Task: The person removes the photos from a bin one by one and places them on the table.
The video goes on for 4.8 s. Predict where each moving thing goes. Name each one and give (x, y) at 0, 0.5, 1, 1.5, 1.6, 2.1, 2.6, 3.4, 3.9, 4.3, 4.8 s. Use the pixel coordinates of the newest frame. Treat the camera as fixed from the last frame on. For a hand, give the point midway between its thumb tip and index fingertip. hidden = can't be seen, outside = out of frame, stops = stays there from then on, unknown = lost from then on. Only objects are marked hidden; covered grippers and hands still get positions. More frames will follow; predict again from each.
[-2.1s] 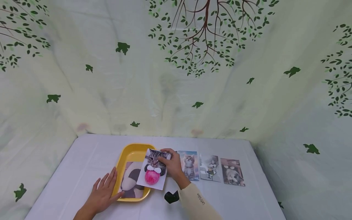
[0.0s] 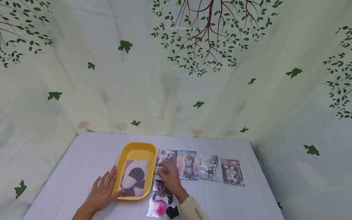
mauve photo with black and white round shapes: (134, 178) (134, 178) (132, 176) (132, 177) (132, 177) (132, 177) (132, 178) (131, 177) (135, 169) (151, 162) (183, 182)
right hand: (152, 168) (130, 160) (130, 158) (131, 161) (131, 162) (129, 160) (128, 161) (127, 161) (134, 152) (152, 145) (180, 162)

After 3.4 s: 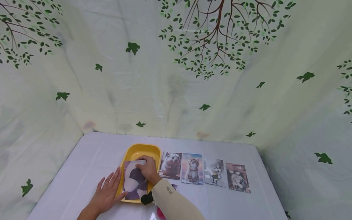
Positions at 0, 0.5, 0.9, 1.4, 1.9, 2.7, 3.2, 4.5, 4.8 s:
mauve photo with black and white round shapes: (136, 180) (140, 172) (157, 166) (188, 187) (197, 206) (196, 209) (195, 205) stops
pale gray photo of kitten with pink accent: hidden (139, 187) (139, 187) (139, 187) (139, 187) (139, 187) (139, 187) (137, 179) (135, 180)
right hand: (131, 163) (139, 154) (157, 147) (185, 166) (192, 185) (189, 188) (184, 181) (134, 163) (134, 164)

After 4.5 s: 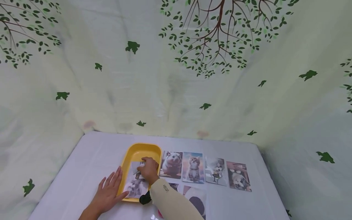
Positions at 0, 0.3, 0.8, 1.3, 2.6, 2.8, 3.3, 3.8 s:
pale gray photo of kitten with pink accent: (137, 180) (136, 181) (134, 181) (136, 176) (209, 191) (217, 197) (228, 211) (228, 213)
right hand: (134, 163) (135, 164) (131, 165) (135, 156) (203, 168) (209, 174) (218, 189) (215, 192)

